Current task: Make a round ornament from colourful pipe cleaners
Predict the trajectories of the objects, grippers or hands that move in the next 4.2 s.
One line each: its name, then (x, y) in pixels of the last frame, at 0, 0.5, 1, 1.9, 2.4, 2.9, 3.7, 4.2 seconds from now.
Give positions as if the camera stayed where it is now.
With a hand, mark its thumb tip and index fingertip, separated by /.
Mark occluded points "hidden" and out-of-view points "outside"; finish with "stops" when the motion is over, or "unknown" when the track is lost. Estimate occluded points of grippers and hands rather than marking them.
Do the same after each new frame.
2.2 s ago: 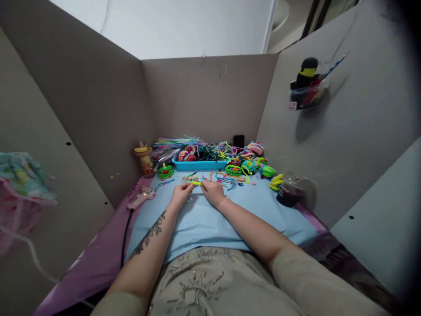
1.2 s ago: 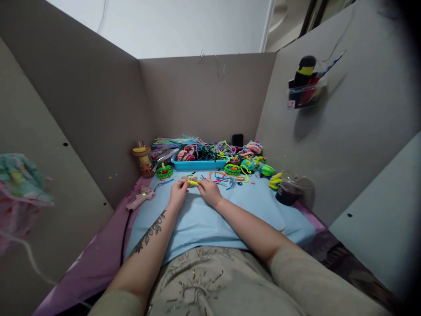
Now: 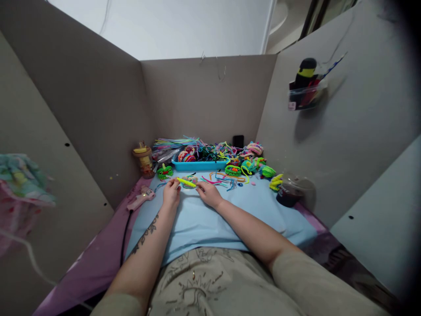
neon yellow pipe cleaner coil: (187, 183) (179, 188) (174, 190) (169, 189) (162, 188) (157, 189) (127, 185) (174, 185)
thin winding rod: hidden (189, 193) (186, 196) (184, 196) (180, 196) (181, 197) (220, 198) hidden
left hand: (179, 179)/(177, 180) (166, 180)/(176, 180) (160, 183)/(169, 183) (161, 184)/(168, 184) (153, 184)/(161, 183) (146, 185)/(156, 185) (119, 183)/(132, 177) (163, 179)/(173, 178)
right hand: (197, 189)/(195, 186) (191, 196)/(191, 193) (188, 199)/(192, 199) (188, 200)/(189, 201) (185, 201)/(185, 201) (187, 202)/(186, 201) (224, 203)/(222, 203) (217, 186)/(222, 178)

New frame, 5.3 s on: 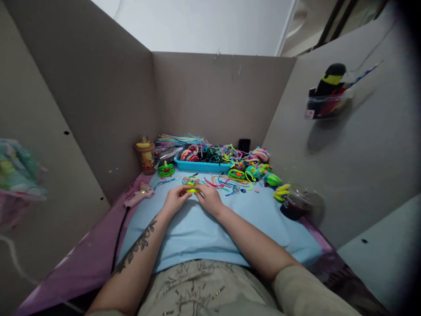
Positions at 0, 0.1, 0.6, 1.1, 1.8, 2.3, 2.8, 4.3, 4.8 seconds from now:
left hand: (192, 193)/(192, 188) (191, 194)/(191, 190) (186, 191)/(188, 188) (191, 194)/(192, 190) (193, 196)/(194, 199) (193, 196)/(196, 190) (189, 193)/(192, 193) (188, 191)/(190, 192) (190, 193)/(191, 188)

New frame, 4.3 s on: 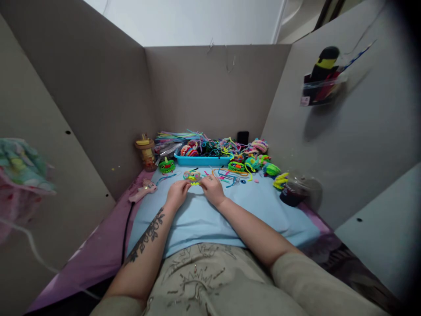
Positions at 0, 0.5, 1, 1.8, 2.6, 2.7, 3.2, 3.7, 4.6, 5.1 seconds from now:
right hand: (201, 184)/(198, 185) (199, 186)/(196, 182) (200, 183)/(198, 182) (197, 186)/(194, 180) (200, 185)/(197, 184) (200, 186)/(196, 183) (198, 185)/(197, 187) (199, 185)/(197, 184) (195, 188)/(194, 189) (196, 191)/(196, 192)

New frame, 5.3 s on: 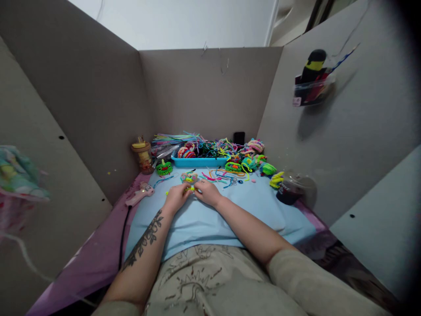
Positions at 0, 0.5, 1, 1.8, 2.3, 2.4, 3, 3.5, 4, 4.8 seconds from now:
neon yellow pipe cleaner coil: (191, 188) (189, 186) (190, 187) (190, 185) (191, 186) (191, 185) (191, 186) (192, 184) (194, 186) (199, 182)
left hand: (191, 191)/(191, 189) (191, 189)/(191, 186) (187, 188)/(189, 188) (187, 187)/(189, 186) (188, 187)/(189, 188) (190, 189)/(191, 184) (190, 189)/(190, 189) (186, 185)/(187, 183) (181, 182)/(185, 179) (188, 181)/(186, 174)
right hand: (195, 190)/(195, 191) (193, 189)/(188, 184) (193, 189)/(191, 188) (193, 188)/(192, 189) (194, 187)/(192, 186) (194, 187)/(193, 187) (194, 188)/(194, 189) (196, 186)/(193, 184) (197, 186)/(194, 187) (202, 182)/(199, 182)

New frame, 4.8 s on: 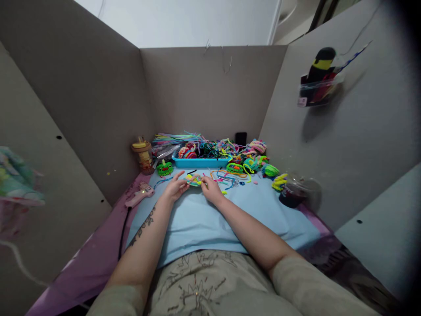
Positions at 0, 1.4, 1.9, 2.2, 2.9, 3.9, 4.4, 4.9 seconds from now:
round multicoloured pipe cleaner ornament: (194, 179) (192, 172) stops

